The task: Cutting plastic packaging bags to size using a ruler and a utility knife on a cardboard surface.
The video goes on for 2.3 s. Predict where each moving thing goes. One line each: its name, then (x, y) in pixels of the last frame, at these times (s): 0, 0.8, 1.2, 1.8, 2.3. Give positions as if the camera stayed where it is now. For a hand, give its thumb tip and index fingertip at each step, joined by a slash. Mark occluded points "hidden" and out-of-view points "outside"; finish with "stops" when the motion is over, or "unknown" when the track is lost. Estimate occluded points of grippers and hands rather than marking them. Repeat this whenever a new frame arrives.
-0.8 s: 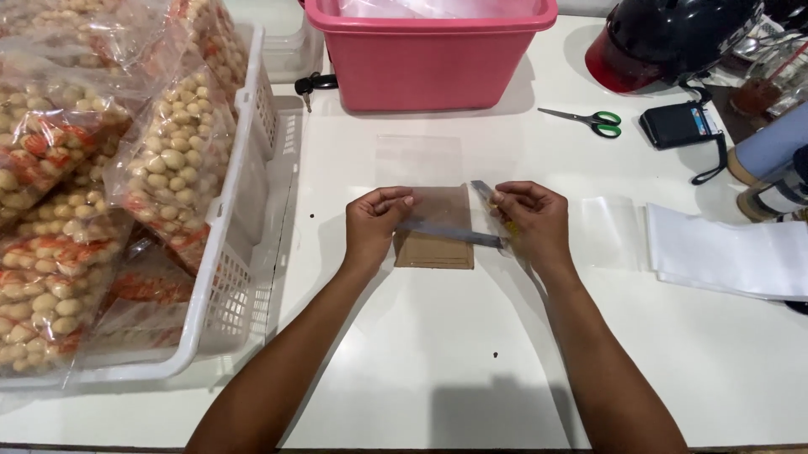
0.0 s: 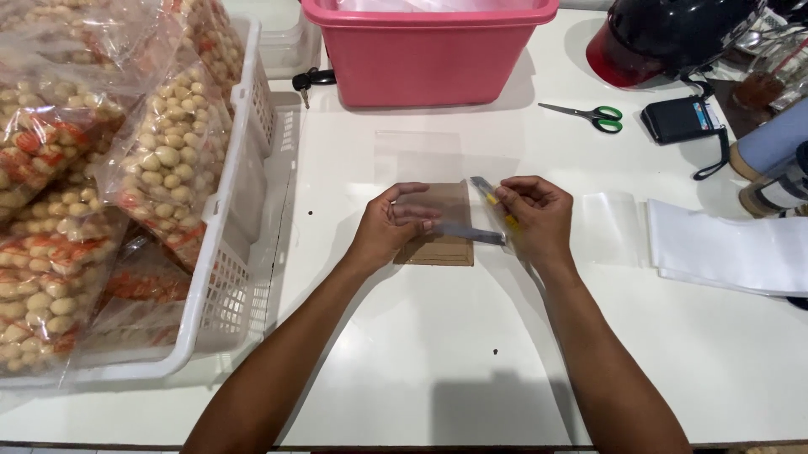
clear plastic bag: (460, 202) (471, 181) (465, 185) (455, 201) (451, 200)
left hand: (431, 228)/(429, 190) (431, 421)/(468, 431) (406, 198)/(397, 217) (414, 195)/(417, 190) (410, 195)/(408, 192)
right hand: (496, 190)/(501, 185) (514, 178)/(518, 178) (509, 181)/(513, 178) (493, 191)/(504, 184) (485, 196)/(498, 190)

